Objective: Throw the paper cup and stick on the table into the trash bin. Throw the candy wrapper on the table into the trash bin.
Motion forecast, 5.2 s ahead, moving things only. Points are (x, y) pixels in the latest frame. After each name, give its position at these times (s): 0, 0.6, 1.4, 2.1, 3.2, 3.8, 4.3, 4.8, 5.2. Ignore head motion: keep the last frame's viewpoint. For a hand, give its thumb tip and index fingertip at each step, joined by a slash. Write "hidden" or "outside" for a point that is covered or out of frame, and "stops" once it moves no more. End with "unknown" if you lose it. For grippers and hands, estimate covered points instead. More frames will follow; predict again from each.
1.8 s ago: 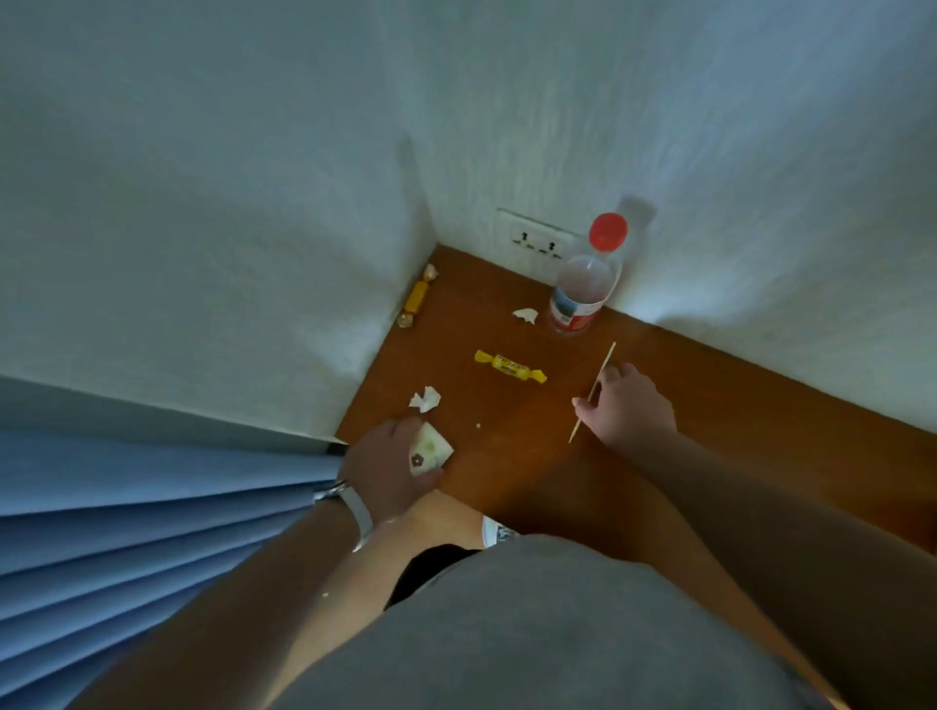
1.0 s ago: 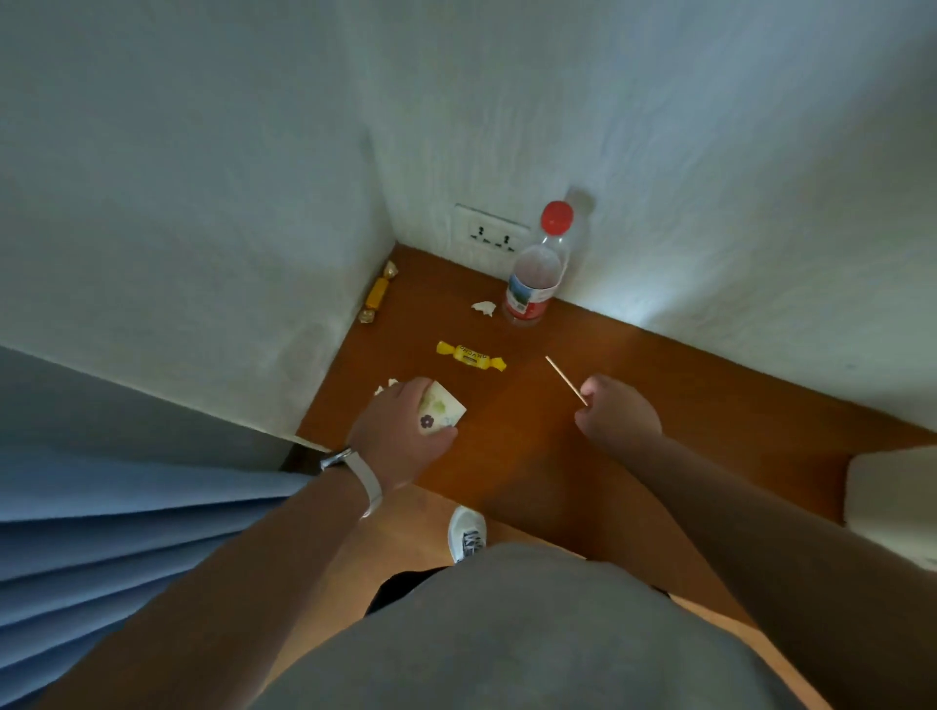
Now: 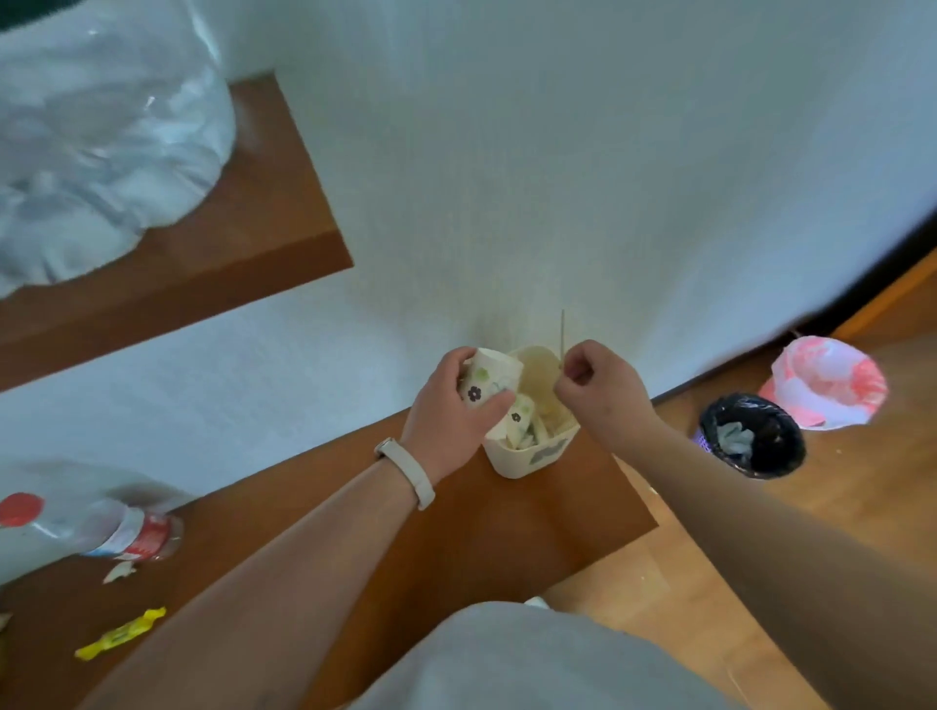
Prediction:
paper cup with flower print: (490, 378) (537, 402) (522, 418) stops
bright yellow candy wrapper: (122, 634) (122, 634) (122, 634) (122, 634) (122, 654) (208, 558) (355, 451) (540, 406) (562, 407)
crumpled white paper scrap: outside outside outside hidden outside (78, 626) (255, 502) (490, 423) (520, 422)
left hand: (513, 390)/(479, 349) (551, 394)/(523, 354) (309, 517)/(286, 482) outside outside (79, 637)/(91, 605) (258, 508)/(269, 488) (493, 427)/(492, 414) (527, 427)/(521, 410)
right hand: (562, 381)/(565, 375) (569, 378)/(569, 369) (354, 466)/(350, 443) (121, 684)/(121, 633) (123, 655)/(121, 642) (205, 578)/(209, 554) (350, 474)/(357, 456) (556, 420)/(556, 403) (575, 412)/(567, 397)

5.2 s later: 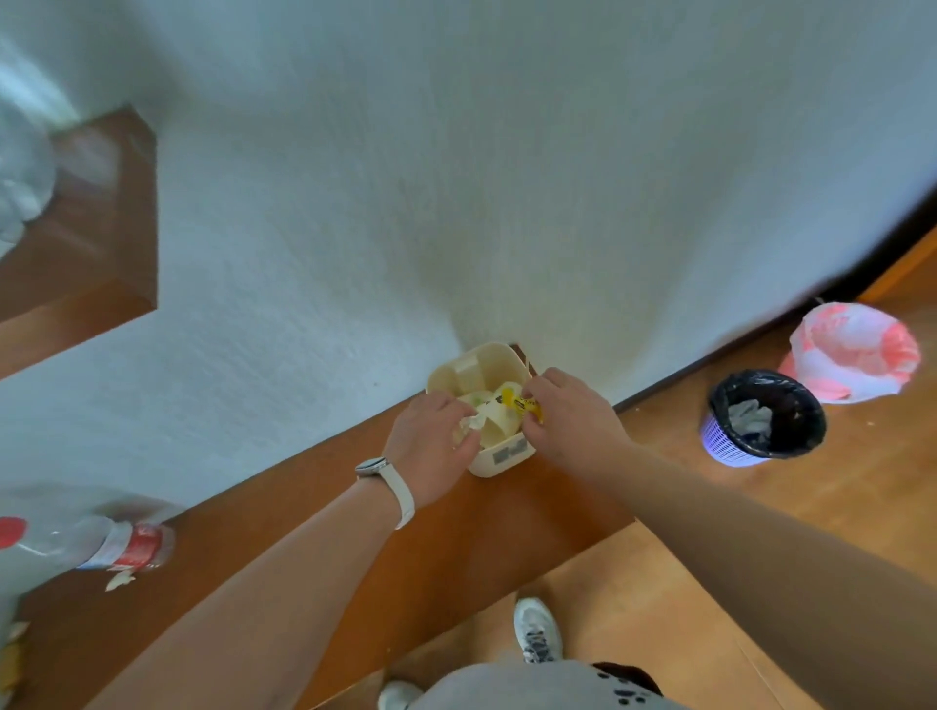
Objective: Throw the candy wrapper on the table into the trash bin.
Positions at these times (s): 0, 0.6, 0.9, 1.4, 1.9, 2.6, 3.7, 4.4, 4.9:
orange-gold candy wrapper: (10, 663) (10, 663) (10, 663) (10, 663) (10, 663) outside (85, 664) (306, 488) (443, 390)
small white paper scrap: (120, 580) (120, 580) (120, 580) (120, 580) (120, 580) (123, 584) (191, 610) (419, 477) (500, 381)
left hand: (477, 428)/(475, 409) (401, 454)/(396, 424) (283, 514)/(274, 477) (78, 678)/(67, 636) outside (23, 682)/(28, 665) (93, 681)/(92, 648) (321, 499)/(318, 480) (449, 402)/(444, 386)
right hand: (527, 409)/(523, 394) (441, 415)/(448, 408) (320, 472)/(321, 447) (141, 617)/(139, 566) (77, 669)/(74, 630) (109, 622)/(100, 595) (158, 615)/(155, 605) (396, 477)/(391, 460) (495, 383)/(486, 368)

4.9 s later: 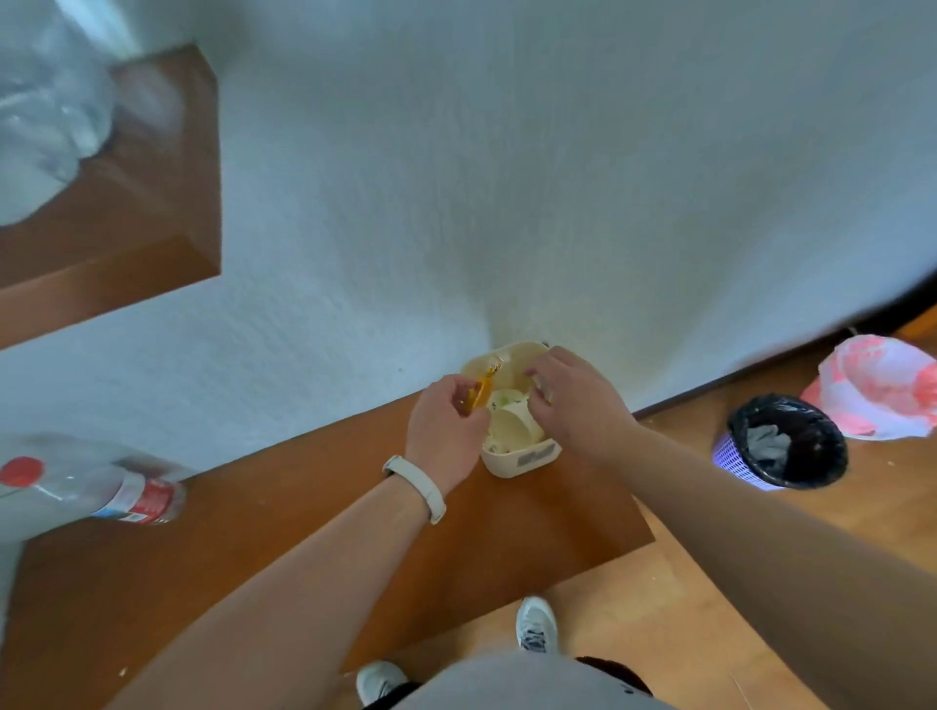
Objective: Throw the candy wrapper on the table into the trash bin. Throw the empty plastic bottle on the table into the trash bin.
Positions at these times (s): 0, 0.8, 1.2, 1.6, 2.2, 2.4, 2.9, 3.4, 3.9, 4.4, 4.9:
orange-gold candy wrapper: (482, 389) (486, 404) stops
empty plastic bottle with red cap: (105, 492) (105, 492) (105, 492) (105, 492) (105, 482) (90, 488) (95, 484) (185, 448) (347, 370) (490, 330) (518, 327)
left hand: (484, 401)/(481, 384) (377, 435)/(363, 399) (222, 512)/(208, 474) (82, 571)/(64, 548) (84, 492)/(73, 478) (69, 496)/(56, 481) (55, 492)/(57, 472) (149, 456)/(147, 425) (335, 385)/(314, 332) (507, 327)/(480, 294) (546, 318)/(508, 296)
right hand: (534, 387)/(525, 370) (417, 422)/(421, 392) (267, 482)/(266, 440) (178, 527)/(197, 483) (141, 516)/(169, 498) (139, 493)/(150, 507) (182, 476)/(199, 491) (275, 456)/(280, 469) (437, 402)/(430, 413) (578, 377)/(565, 385) (565, 396)/(568, 359)

